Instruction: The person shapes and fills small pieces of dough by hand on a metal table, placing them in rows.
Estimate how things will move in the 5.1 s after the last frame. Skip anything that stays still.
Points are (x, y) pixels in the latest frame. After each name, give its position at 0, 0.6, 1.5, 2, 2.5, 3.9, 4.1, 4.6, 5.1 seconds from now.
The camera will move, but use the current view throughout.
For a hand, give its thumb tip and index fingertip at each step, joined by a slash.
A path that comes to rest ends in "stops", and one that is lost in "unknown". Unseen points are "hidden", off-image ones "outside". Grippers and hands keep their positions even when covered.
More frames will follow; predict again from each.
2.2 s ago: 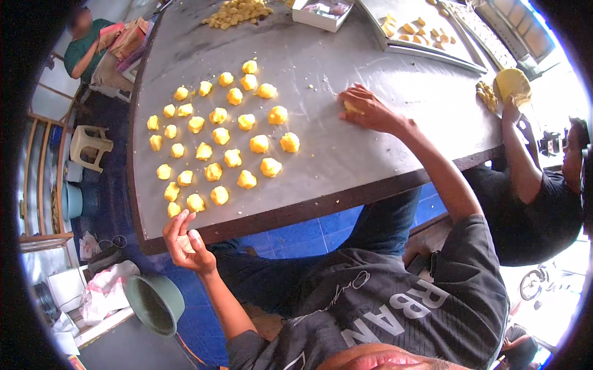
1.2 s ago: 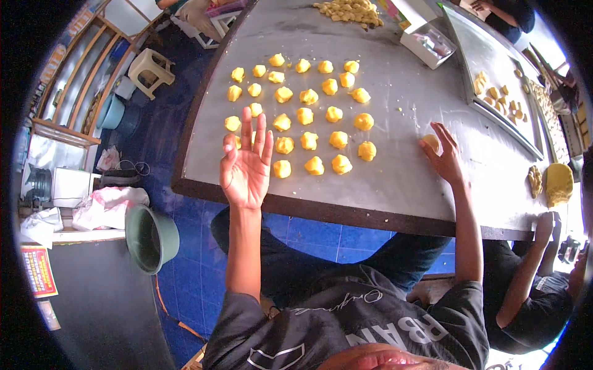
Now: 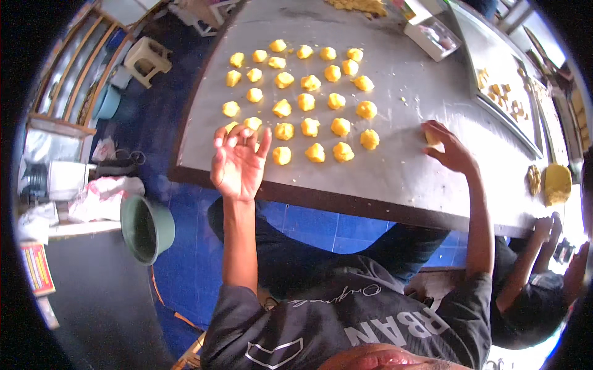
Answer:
pale round filled dough ball: (432, 138) (429, 133) (435, 121) (434, 121) (430, 123) (431, 126) (427, 121) (427, 127) (427, 133)
left hand: (222, 151)/(223, 145) (212, 177)/(222, 163) (212, 173)/(221, 162) (211, 174)/(221, 163) (210, 176)/(220, 163) stops
right hand: (430, 148)/(429, 124) (415, 143)/(423, 114) (442, 126)/(441, 115) (436, 125)/(438, 115) (432, 130)/(432, 119) (424, 131)/(434, 107) (420, 119)/(426, 99) (416, 129)/(421, 116) (412, 140)/(420, 117)

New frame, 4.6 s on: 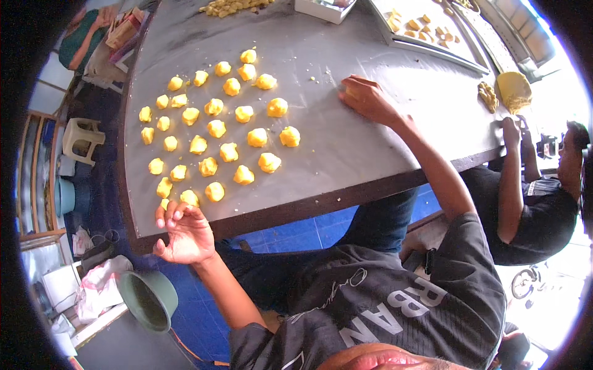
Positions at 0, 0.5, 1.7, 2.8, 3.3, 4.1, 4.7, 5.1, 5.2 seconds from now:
pale round filled dough ball: (351, 95) (353, 101) (353, 102) hidden (359, 101) (358, 108) stops
right hand: (341, 102)/(341, 87) (341, 115)/(340, 88) (347, 108)/(344, 84) (346, 113)/(347, 102) (357, 120)/(349, 82) (349, 125)/(344, 82) (340, 112)/(341, 79) (325, 81)/(335, 46) (320, 85)/(332, 54)

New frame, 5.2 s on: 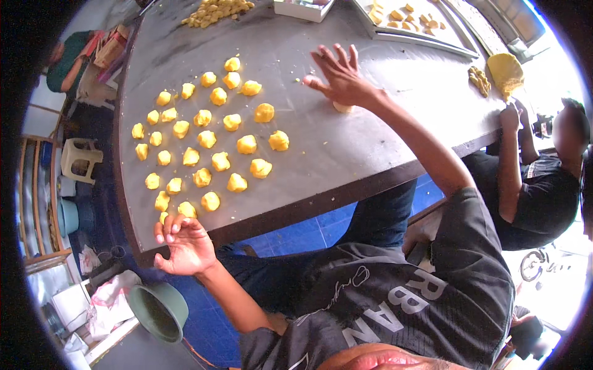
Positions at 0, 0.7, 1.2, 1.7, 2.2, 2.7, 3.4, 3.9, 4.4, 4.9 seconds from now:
yellow dough ball: (232, 64) (232, 64) (232, 64) (232, 64) (232, 64) (232, 64) (232, 64) (232, 64) (260, 65) (270, 63)
left hand: (158, 258)/(161, 242) (159, 258)/(163, 241) (160, 261)/(162, 243) (162, 260)/(161, 240) (163, 260)/(163, 241) (161, 260)/(162, 240) (160, 255)/(160, 238) (160, 266)/(163, 252) stops
right hand: (304, 86)/(313, 53) (310, 86)/(316, 58) (341, 115)/(336, 78) (335, 121)/(327, 88) (328, 115)/(327, 106) (339, 122)/(327, 104) (413, 6)/(413, 5) (309, 12)/outside (279, 70)/(260, 68) outside

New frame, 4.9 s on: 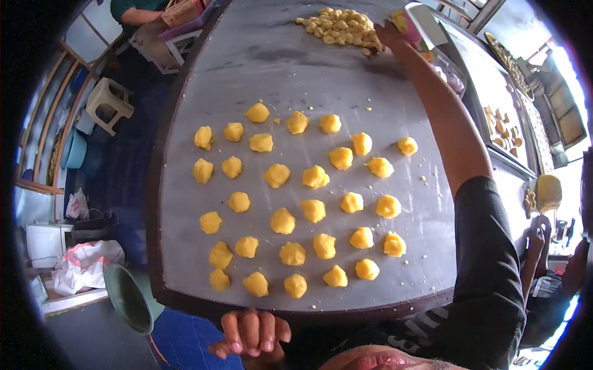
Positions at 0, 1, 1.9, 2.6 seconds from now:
small pale dough piece: hidden (431, 172) (436, 209) (436, 209)
left hand: (225, 354)/(238, 350) (228, 358)/(236, 349) (228, 354)/(233, 334) (225, 355)/(230, 334)
right hand: (368, 23)/(376, 22) (436, 174)/(433, 169) (416, 161)/(434, 131) (435, 163)/(453, 133)

